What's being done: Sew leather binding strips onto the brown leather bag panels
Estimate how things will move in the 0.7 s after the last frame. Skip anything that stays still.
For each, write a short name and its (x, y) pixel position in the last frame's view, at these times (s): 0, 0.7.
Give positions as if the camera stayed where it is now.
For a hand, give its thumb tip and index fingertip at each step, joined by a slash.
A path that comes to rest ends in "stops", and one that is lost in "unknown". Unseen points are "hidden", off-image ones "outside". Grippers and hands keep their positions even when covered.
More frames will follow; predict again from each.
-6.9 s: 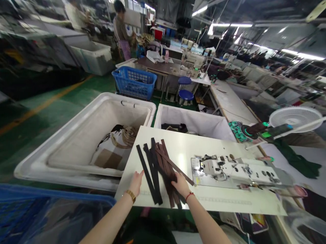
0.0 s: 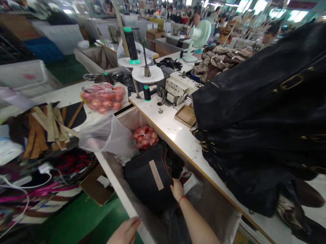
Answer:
left hand: (133, 231)/(144, 221) (162, 188)/(169, 185)
right hand: (171, 185)/(172, 180) (176, 194)/(178, 193)

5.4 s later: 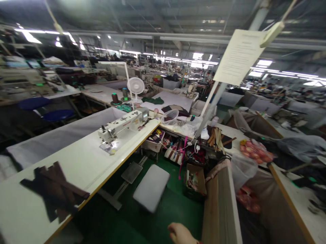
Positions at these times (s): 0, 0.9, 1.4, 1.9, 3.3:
stack of brown leather panels with wide tan patch: hidden (278, 240) (272, 223) (258, 215) outside
right hand: (174, 231)/(174, 227) outside (241, 222)/(240, 218) (227, 209)/(228, 209) outside

